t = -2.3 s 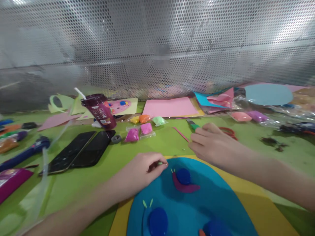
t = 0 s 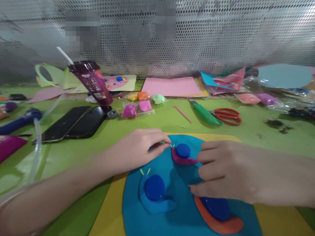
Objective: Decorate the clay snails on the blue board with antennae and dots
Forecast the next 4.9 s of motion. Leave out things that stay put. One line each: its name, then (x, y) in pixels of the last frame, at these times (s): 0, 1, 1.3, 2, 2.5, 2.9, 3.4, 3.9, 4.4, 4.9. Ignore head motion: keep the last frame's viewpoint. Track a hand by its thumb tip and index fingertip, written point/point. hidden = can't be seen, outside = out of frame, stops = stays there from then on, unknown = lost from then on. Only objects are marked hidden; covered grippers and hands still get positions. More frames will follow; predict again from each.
thin green clay antenna: (183, 127) (183, 127) (183, 127) (183, 127) hidden hidden hidden hidden hidden (198, 193)
left hand: (168, 145)/(171, 146) (178, 198)/(197, 203) (179, 194)/(200, 196) (183, 192)/(202, 192) (170, 158)/(189, 157) (156, 138)/(166, 136) (159, 137)/(169, 135) (180, 127)/(181, 126) (182, 126)/(181, 126) (194, 191)/(190, 189)
right hand: (204, 188)/(202, 192) (217, 163)/(199, 173) (212, 159)/(194, 170) (209, 153)/(192, 162) (199, 128)/(182, 125) (202, 133)/(182, 126) (202, 132)/(181, 129) (204, 120)/(187, 119) (207, 115)/(194, 122) (210, 114)/(198, 124)

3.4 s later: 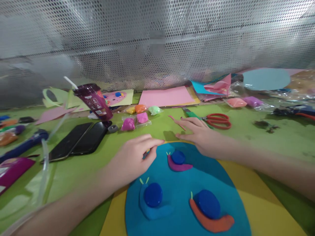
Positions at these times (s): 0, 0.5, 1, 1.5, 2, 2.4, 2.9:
left hand: (154, 146)/(164, 143) (175, 135)/(176, 133) (176, 134)/(176, 134) (187, 195)/(185, 194) (187, 199)/(188, 198) (188, 197)/(188, 196) (188, 196)/(187, 190)
right hand: (196, 138)/(176, 136) (195, 127)/(179, 127) (197, 122)/(186, 130) (198, 122)/(189, 131) (197, 122)/(189, 132) (197, 123)/(189, 133) (196, 125)/(189, 134)

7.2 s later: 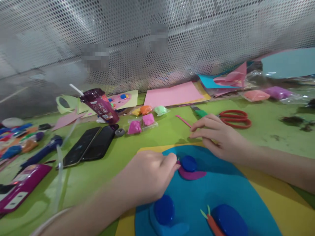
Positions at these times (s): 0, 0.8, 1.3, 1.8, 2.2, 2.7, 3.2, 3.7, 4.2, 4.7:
left hand: (178, 164)/(169, 170) (170, 154)/(164, 165) (170, 157)/(165, 166) (171, 156)/(164, 165) (175, 154)/(172, 155) (199, 182)/(187, 172) (197, 167)/(197, 176) (198, 169)/(198, 167) (196, 151)/(199, 173) (196, 154)/(201, 157)
right hand: (202, 134)/(191, 139) (206, 163)/(214, 163) (200, 162)/(212, 161) (197, 143)/(214, 145) (201, 141)/(217, 142) (197, 184)/(186, 171) (203, 166)/(196, 172) (201, 163)/(192, 169) (195, 162)/(185, 165) (204, 151)/(195, 156)

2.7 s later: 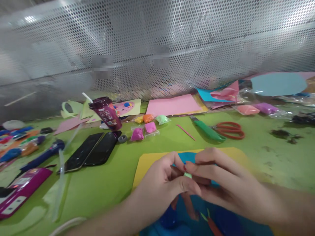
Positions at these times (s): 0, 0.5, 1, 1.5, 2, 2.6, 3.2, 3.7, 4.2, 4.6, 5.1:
light green clay lump: (188, 175) hidden hidden hidden hidden (189, 166) (191, 164) (185, 166) hidden hidden hidden
left hand: (198, 186)/(187, 176) (196, 172)/(196, 181) (196, 174)/(197, 173) (195, 158)/(198, 179) (195, 160)/(199, 163) (197, 168)/(190, 171) (189, 162)/(194, 162) (193, 171)/(186, 167) (177, 146)/(176, 154) (175, 144)/(173, 154) (176, 148)/(175, 157)
right hand: (197, 187)/(187, 175) (201, 170)/(195, 177) (200, 168)/(192, 174) (194, 168)/(185, 171) (202, 158)/(194, 162) (203, 169)/(201, 169) (199, 169)/(199, 166) (199, 170)/(199, 169) (203, 152)/(200, 155) (218, 159)/(215, 169) (211, 168)/(218, 173)

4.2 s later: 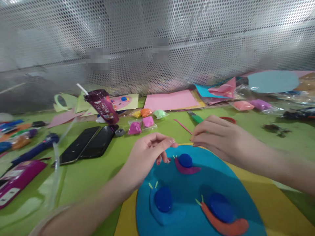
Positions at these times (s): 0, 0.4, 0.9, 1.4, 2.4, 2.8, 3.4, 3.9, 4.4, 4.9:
left hand: (175, 137)/(174, 145) (172, 136)/(170, 145) (173, 140)/(172, 149) (174, 141)/(171, 149) (174, 141)/(172, 150) stops
right hand: (199, 143)/(196, 147) (214, 150)/(210, 160) (206, 158)/(213, 164) (205, 160)/(205, 157) (205, 161)/(207, 152) (200, 158)/(209, 151) (198, 155)/(209, 149) (198, 154)/(210, 149) (199, 154)/(209, 148) (204, 159)/(212, 150)

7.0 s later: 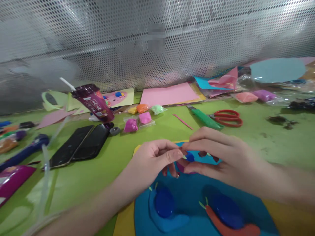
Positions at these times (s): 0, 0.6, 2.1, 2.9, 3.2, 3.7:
left hand: (184, 149)/(184, 156) (188, 169)/(185, 163) (186, 158)/(184, 156) (186, 158)/(184, 156) (187, 157)/(182, 155) (188, 161)/(185, 151)
right hand: (189, 167)/(183, 154) (197, 167)/(187, 164) (195, 158)/(191, 160) (196, 156)/(193, 160) (196, 159)/(189, 158) (201, 164)/(190, 164)

